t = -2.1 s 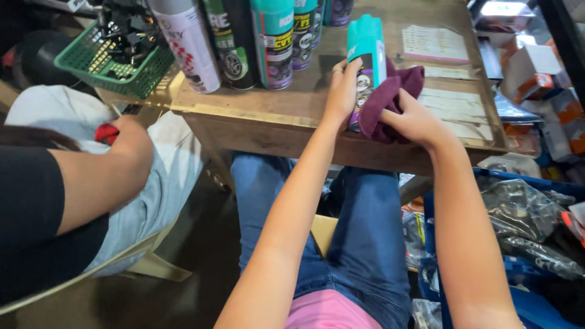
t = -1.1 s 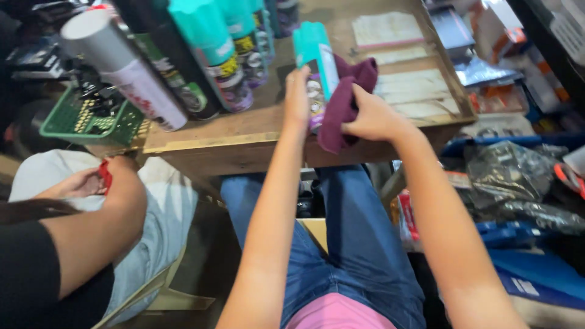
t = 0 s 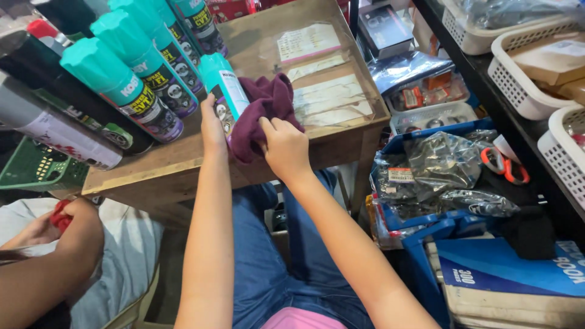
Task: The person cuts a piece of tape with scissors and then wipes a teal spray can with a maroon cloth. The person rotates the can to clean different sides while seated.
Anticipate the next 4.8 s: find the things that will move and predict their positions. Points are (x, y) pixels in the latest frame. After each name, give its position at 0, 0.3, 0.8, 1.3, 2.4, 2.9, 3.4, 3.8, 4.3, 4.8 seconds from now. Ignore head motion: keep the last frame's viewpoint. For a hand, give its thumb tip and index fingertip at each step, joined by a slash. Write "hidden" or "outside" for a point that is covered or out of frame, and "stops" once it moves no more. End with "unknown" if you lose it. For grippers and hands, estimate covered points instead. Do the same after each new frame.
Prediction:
maroon cloth: (263, 111) (262, 112) (263, 107) (260, 112) (258, 104) (269, 103) (265, 93) (253, 103) (276, 111) (255, 117)
left hand: (211, 91)/(223, 96) (210, 91)/(223, 95) (215, 84)/(228, 88) (218, 94)/(225, 92) (213, 89)/(218, 89) (212, 93)/(219, 89) (199, 95)/(230, 93) (194, 103)/(223, 88) (205, 99)/(221, 79) (200, 101)/(218, 89)
right hand: (262, 143)/(261, 121) (262, 145)/(260, 126) (265, 132)/(260, 122) (253, 132)/(269, 132) (239, 106)/(271, 122) (254, 112)/(279, 118) (271, 86)/(283, 94) (261, 114)/(258, 111) (244, 86)/(253, 107) (264, 146)/(259, 124)

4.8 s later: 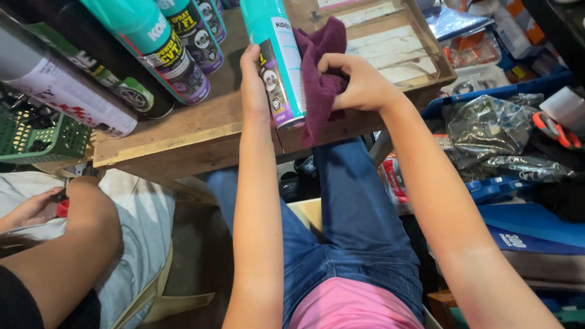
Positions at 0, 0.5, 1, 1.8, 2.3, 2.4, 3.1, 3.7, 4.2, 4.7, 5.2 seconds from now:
teal spray can: (275, 58) (281, 58) (282, 61) (280, 59) (278, 60) (278, 62) (217, 88) (237, 75) (276, 59) (277, 57) (271, 49)
maroon cloth: (320, 73) (323, 78) (320, 79) (319, 73) (319, 78) (319, 79) (274, 103) (289, 90) (291, 60) (317, 70) (299, 83)
left hand: (250, 51)/(263, 40) (255, 49)/(265, 47) (257, 50)/(267, 53) (255, 50)/(259, 43) (251, 51)/(285, 48) (250, 53)/(280, 48) (293, 44)/(301, 59) (311, 43)/(317, 52) (259, 49)/(252, 50) (272, 44)/(258, 48) (260, 40)/(252, 46)
right hand: (326, 107)/(323, 81) (330, 113)/(324, 84) (322, 112)/(327, 89) (325, 104)/(325, 92) (327, 107)/(314, 86) (328, 111)/(322, 94) (276, 144)/(273, 121) (288, 131)/(301, 112) (281, 63)/(296, 60) (299, 104)/(306, 64) (298, 119)/(298, 90)

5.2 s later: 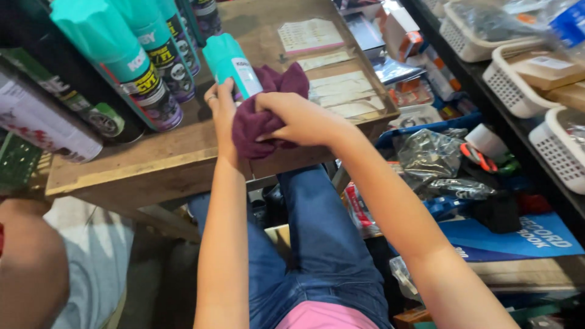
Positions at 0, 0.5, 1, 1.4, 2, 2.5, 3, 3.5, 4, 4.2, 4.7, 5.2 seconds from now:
teal spray can: (238, 82) (241, 91) (245, 91) (243, 92) (248, 90) (250, 92) (244, 88) (249, 92) (244, 97) (245, 98) (249, 95) (253, 92)
maroon cloth: (263, 111) (287, 112) (282, 121) (282, 125) (282, 121) (278, 124) (266, 131) (280, 126) (278, 122) (278, 123) (280, 124) (274, 132)
left hand: (227, 74)/(220, 79) (233, 74)/(224, 80) (235, 76)/(225, 80) (236, 75)/(226, 80) (241, 74)/(232, 79) (243, 76)/(235, 81) (241, 76)/(230, 81) (240, 75)/(232, 80) (224, 80)/(237, 88) (232, 71)/(235, 85) (234, 76)/(235, 84) (243, 76)/(239, 82)
right hand: (263, 144)/(262, 118) (298, 143)/(288, 126) (285, 141)/(296, 140) (290, 131)/(281, 122) (285, 137)/(291, 131) (279, 139)/(285, 134) (257, 139)/(261, 131) (281, 138)/(286, 128) (274, 145)/(279, 134) (274, 140)/(277, 134) (279, 134)/(282, 133) (270, 140)/(277, 132)

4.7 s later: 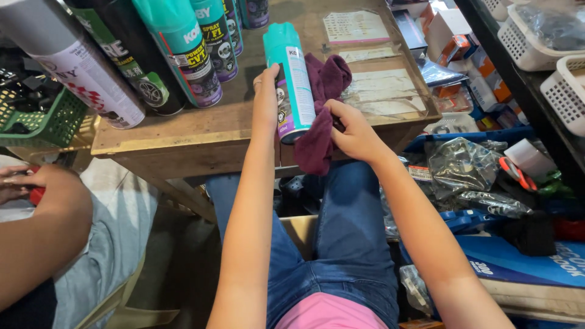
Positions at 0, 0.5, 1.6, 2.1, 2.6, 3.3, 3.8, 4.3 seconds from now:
maroon cloth: (322, 114) (316, 122) (325, 117) (323, 112) (326, 115) (309, 122) (313, 130) (317, 122)
left hand: (280, 61)/(276, 70) (289, 62)/(280, 69) (282, 68)/(279, 71) (269, 69)/(277, 75) (272, 68)/(278, 73) (281, 68)/(277, 67) stops
right hand: (319, 124)/(321, 124) (311, 130)/(319, 121) (334, 129)/(331, 123) (331, 129)/(331, 125) (329, 121)/(333, 123) (319, 129)/(322, 121) (311, 134)/(314, 121) (323, 128)/(327, 119)

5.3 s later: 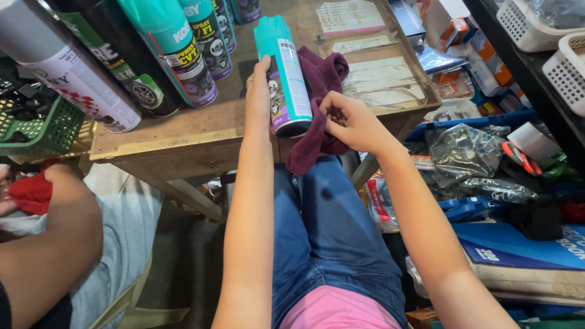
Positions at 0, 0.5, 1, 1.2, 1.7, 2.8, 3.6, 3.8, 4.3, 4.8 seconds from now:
teal spray can: (282, 76) (282, 74) (284, 76) (284, 76) (287, 75) (284, 59) (279, 64) (279, 65) (280, 71) (284, 72)
maroon cloth: (318, 108) (317, 107) (320, 108) (321, 108) (321, 109) (322, 95) (313, 112) (314, 113) (319, 113) (323, 107)
left hand: (263, 60)/(276, 64) (258, 59)/(270, 66) (260, 60)/(274, 66) (261, 59)/(274, 66) (268, 59)/(272, 67) (272, 57)/(269, 65) stops
right hand: (324, 124)/(324, 119) (322, 124)/(324, 119) (321, 119)/(327, 121) (323, 119)/(327, 120) (325, 120)/(329, 120) (286, 122)/(289, 103) (305, 122)/(305, 110) (316, 118)/(313, 106) (316, 115)/(321, 107) (325, 113)/(322, 108)

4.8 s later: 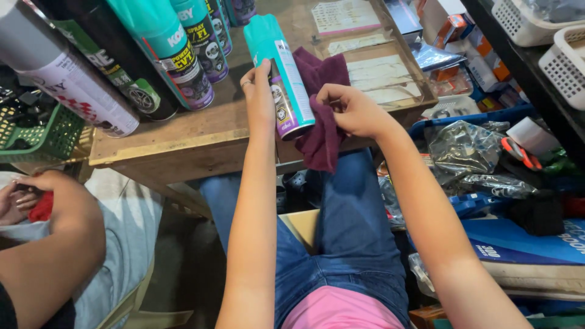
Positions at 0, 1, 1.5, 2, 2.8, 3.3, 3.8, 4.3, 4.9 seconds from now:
maroon cloth: (321, 110) (320, 107) (319, 106) (319, 105) (321, 104) (321, 106) (314, 113) (318, 109) (311, 103)
left hand: (262, 65)/(261, 69) (266, 55)/(260, 69) (266, 53)/(265, 66) (257, 55)/(261, 68) (261, 61)/(258, 65) (267, 62)/(261, 63) (273, 60)/(256, 60) (274, 55)/(250, 61) (248, 57)/(267, 62)
right hand: (323, 115)/(320, 111) (323, 125)/(319, 117) (322, 121)/(317, 116) (321, 119)/(315, 118) (319, 123)/(318, 125) (318, 128)/(318, 128) (307, 127)/(321, 126) (324, 123)/(320, 121) (295, 131)/(300, 130)

